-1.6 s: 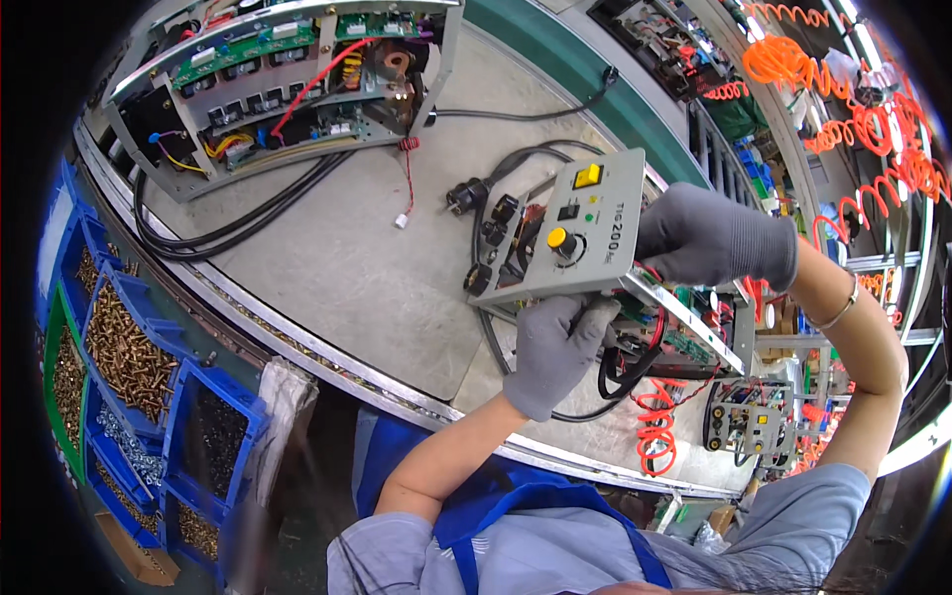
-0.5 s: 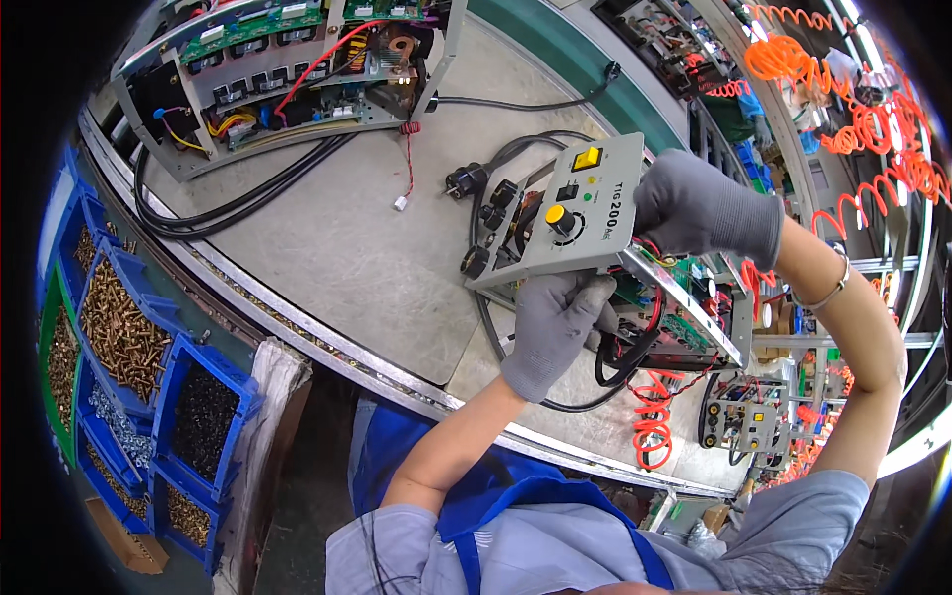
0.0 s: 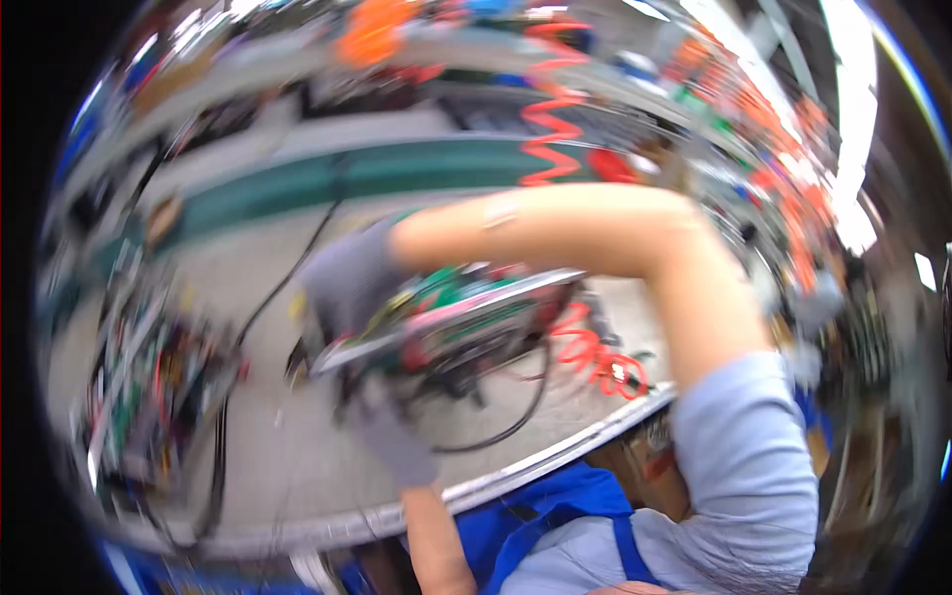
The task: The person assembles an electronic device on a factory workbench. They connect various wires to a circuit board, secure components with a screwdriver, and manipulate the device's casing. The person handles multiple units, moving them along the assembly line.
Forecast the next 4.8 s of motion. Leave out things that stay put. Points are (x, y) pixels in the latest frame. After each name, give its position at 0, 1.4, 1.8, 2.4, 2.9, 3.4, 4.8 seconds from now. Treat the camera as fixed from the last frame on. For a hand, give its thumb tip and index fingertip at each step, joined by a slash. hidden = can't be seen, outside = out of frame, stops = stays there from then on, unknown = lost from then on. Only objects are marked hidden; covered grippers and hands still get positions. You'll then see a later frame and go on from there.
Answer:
open TIG welder unit with top rails: (439, 330) (319, 337) (319, 337) (319, 337) (319, 337) (319, 337) (376, 297)
green-handled pliers: hidden hidden hidden (530, 415) (518, 399) (542, 340) (521, 327)
left hand: (362, 391)/(361, 381) (470, 447)/(453, 411) (444, 432)/(428, 398) (363, 407)/(343, 379) (316, 408)/(296, 383) (224, 464)/(204, 442) (334, 415)/(313, 401)
right hand: (345, 351)/(344, 324) (495, 396)/(506, 379) (515, 418)/(511, 388) (545, 434)/(527, 396) (533, 415)/(525, 385) (545, 369)/(548, 349) (548, 364)/(548, 315)

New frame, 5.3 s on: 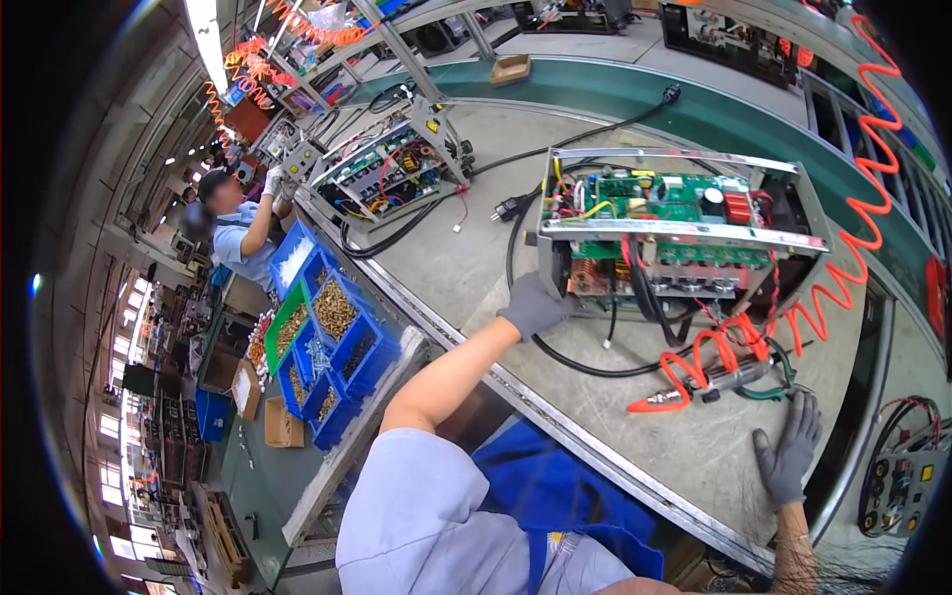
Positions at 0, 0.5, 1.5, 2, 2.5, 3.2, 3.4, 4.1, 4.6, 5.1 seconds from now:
open TIG welder unit with top rails: (672, 242) (666, 236) (673, 235) (676, 231) (673, 229) (634, 214) (639, 215) (643, 207) (632, 192) (640, 207)
open TIG welder unit with exposed green board: (901, 488) (901, 488) (901, 488) (901, 488) (901, 488) (915, 466) (904, 452) (889, 439) (851, 460) (850, 453)
left hand: (576, 297)/(567, 282) (572, 287)/(555, 273) (576, 284)/(561, 274) (578, 284)/(563, 275) (561, 284)/(549, 276) (534, 276)/(522, 254) (537, 279)/(523, 254) (538, 271)/(535, 258) (532, 261)/(523, 252) (546, 267)/(534, 269)

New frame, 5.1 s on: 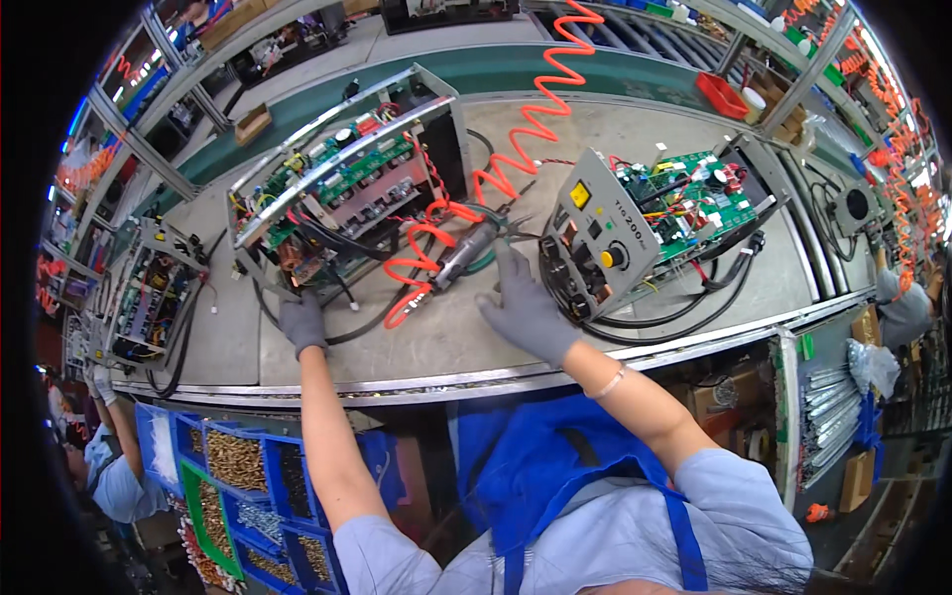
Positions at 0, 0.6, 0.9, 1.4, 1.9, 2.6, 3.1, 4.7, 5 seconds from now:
open TIG welder unit with exposed green board: (662, 223) (662, 223) (662, 223) (662, 223) (662, 223) (648, 223) (638, 198) stops
green-handled pliers: (495, 242) (503, 239) (496, 280) (554, 292) (682, 281) (736, 280) (751, 279) stops
left hand: (305, 289)/(299, 298) (302, 289)/(295, 297) (306, 303)/(261, 302) (434, 313)/(374, 286) (485, 329)/(445, 298) (607, 311)/(555, 260) (548, 259)/(528, 216) (691, 288)/(696, 264) (690, 278)/(693, 251)
right hand: (486, 301)/(503, 247) (466, 289)/(481, 266) (481, 324)/(495, 318) (545, 357)/(558, 353) (663, 340)/(674, 337) (742, 263)/(752, 254) (729, 240)/(726, 234) (762, 308)/(775, 294) (798, 363)/(753, 271)

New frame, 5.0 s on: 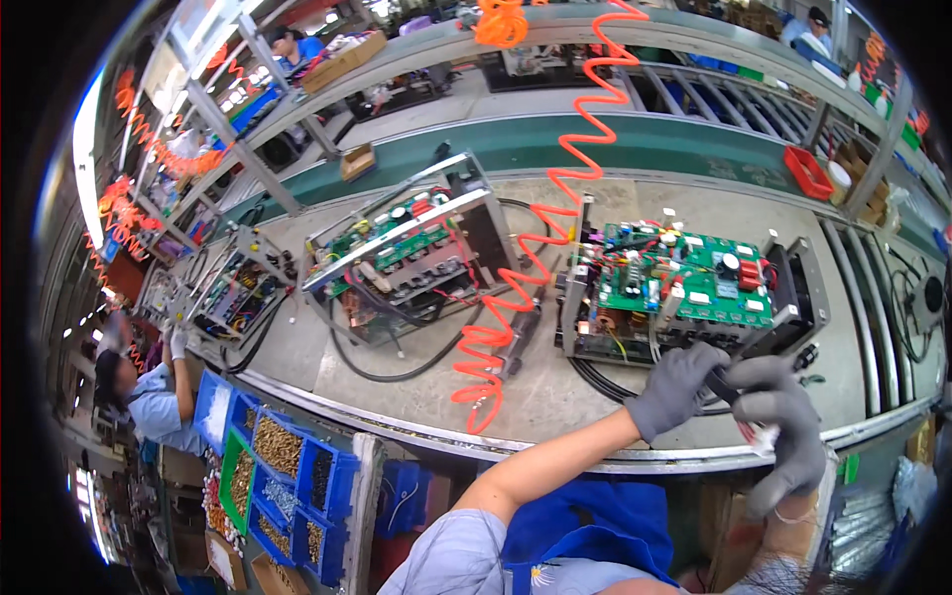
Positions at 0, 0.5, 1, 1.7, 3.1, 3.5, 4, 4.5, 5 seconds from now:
left hand: (717, 388)/(724, 358) (674, 330)/(678, 292) (656, 303)/(655, 261) (667, 342)/(657, 345) (683, 297)/(677, 290) (682, 312)/(680, 300) (658, 348)/(651, 328) (658, 383)/(654, 368) (654, 380)/(656, 363)
right hand: (762, 520)/(743, 405) (759, 327)/(743, 320) (705, 284)/(707, 284) (658, 282)/(700, 284) (656, 281)/(684, 301) (655, 295)/(671, 296) (661, 272)/(676, 287) (678, 420)/(680, 417) (651, 403)/(662, 387)

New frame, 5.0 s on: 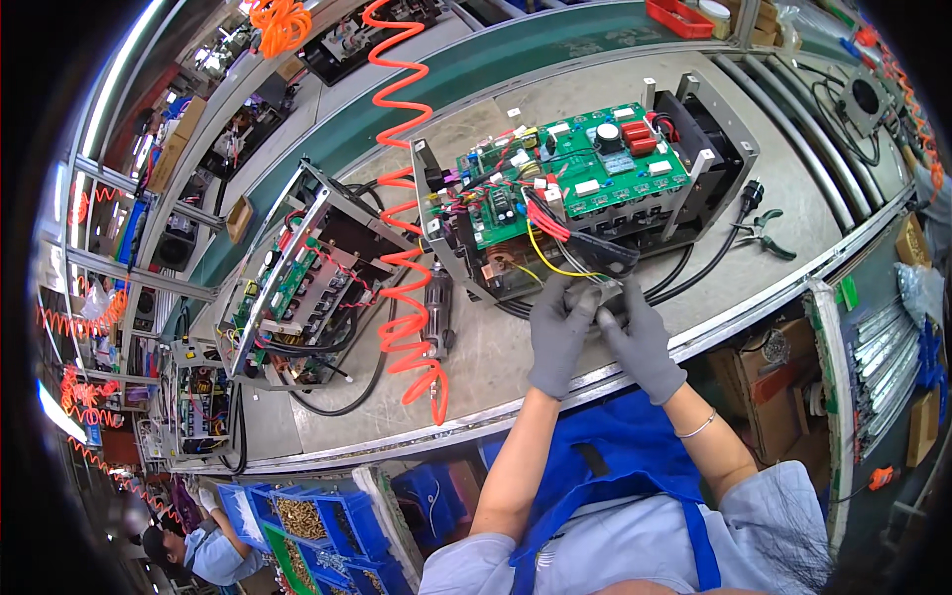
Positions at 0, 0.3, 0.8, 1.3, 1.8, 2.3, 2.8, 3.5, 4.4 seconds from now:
left hand: (592, 290)/(587, 271) (550, 322)/(551, 316) (451, 310)/(435, 279) (478, 229)/(484, 199) (443, 214)/(446, 205) (455, 223)/(471, 212) (441, 188)/(447, 179) (450, 191)/(458, 180) (452, 158)/(449, 133)
right hand: (603, 313)/(607, 290) (573, 357)/(564, 339) (549, 370)/(541, 352) (569, 363)/(563, 347) stops

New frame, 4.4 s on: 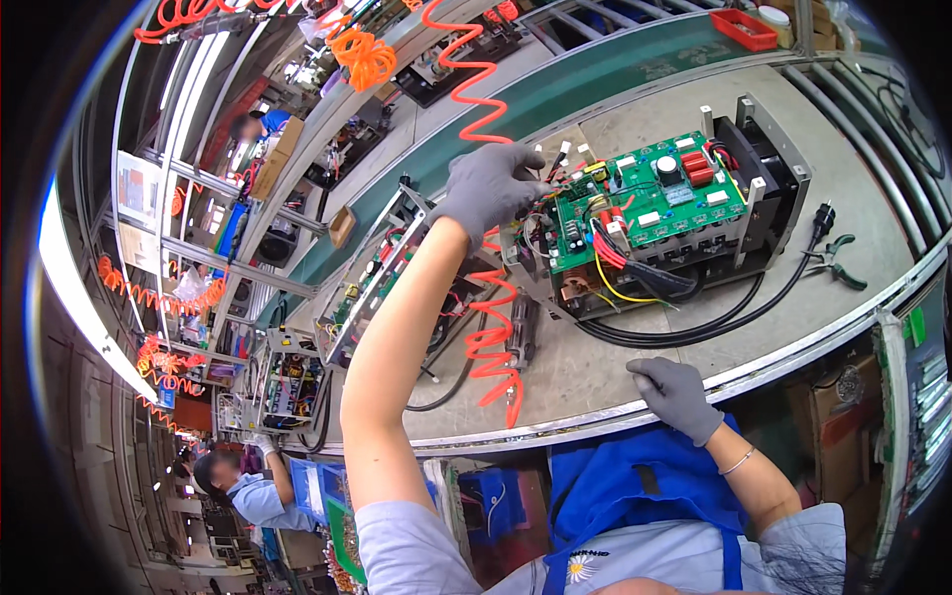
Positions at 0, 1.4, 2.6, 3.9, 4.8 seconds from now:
left hand: (535, 188)/(533, 164) (511, 201)/(515, 185) (521, 227)/(526, 221) (527, 234)/(534, 225) (559, 230)/(537, 157)

